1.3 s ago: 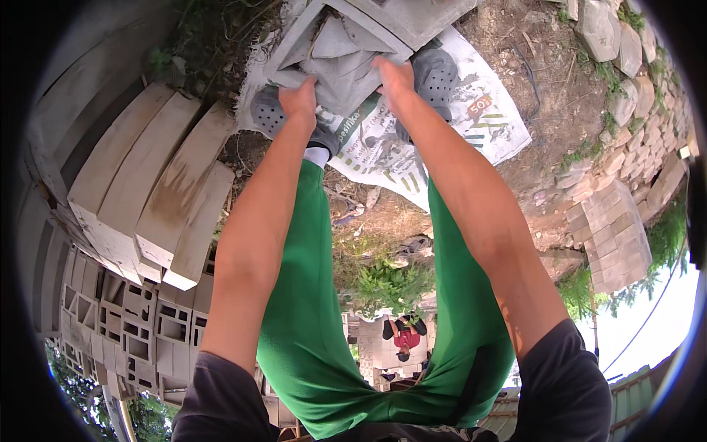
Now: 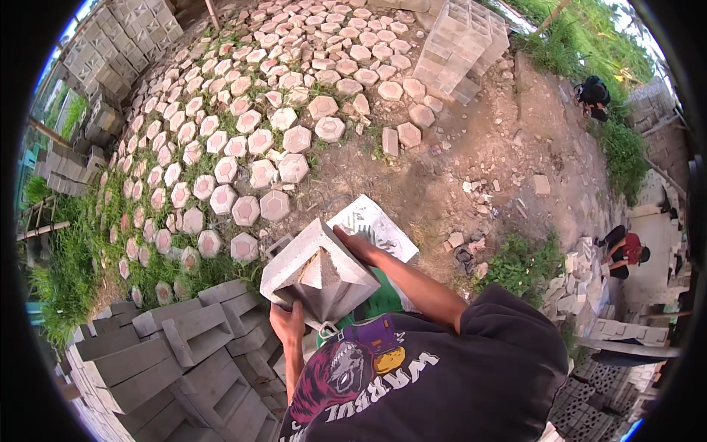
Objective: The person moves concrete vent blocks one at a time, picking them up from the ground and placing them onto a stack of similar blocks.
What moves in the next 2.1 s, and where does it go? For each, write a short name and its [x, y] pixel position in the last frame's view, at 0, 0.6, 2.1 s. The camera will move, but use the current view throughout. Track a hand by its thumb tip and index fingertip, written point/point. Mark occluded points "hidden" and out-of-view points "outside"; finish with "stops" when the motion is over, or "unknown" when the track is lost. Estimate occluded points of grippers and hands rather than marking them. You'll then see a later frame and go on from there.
gray concrete vent block with star pattern: [319, 276] [391, 199] [468, 121]
left hand: [297, 302]/[288, 300] [331, 166]/[348, 164] [454, 83]/[465, 96]
right hand: [336, 232]/[331, 245] [439, 186]/[411, 182] [503, 144]/[485, 138]

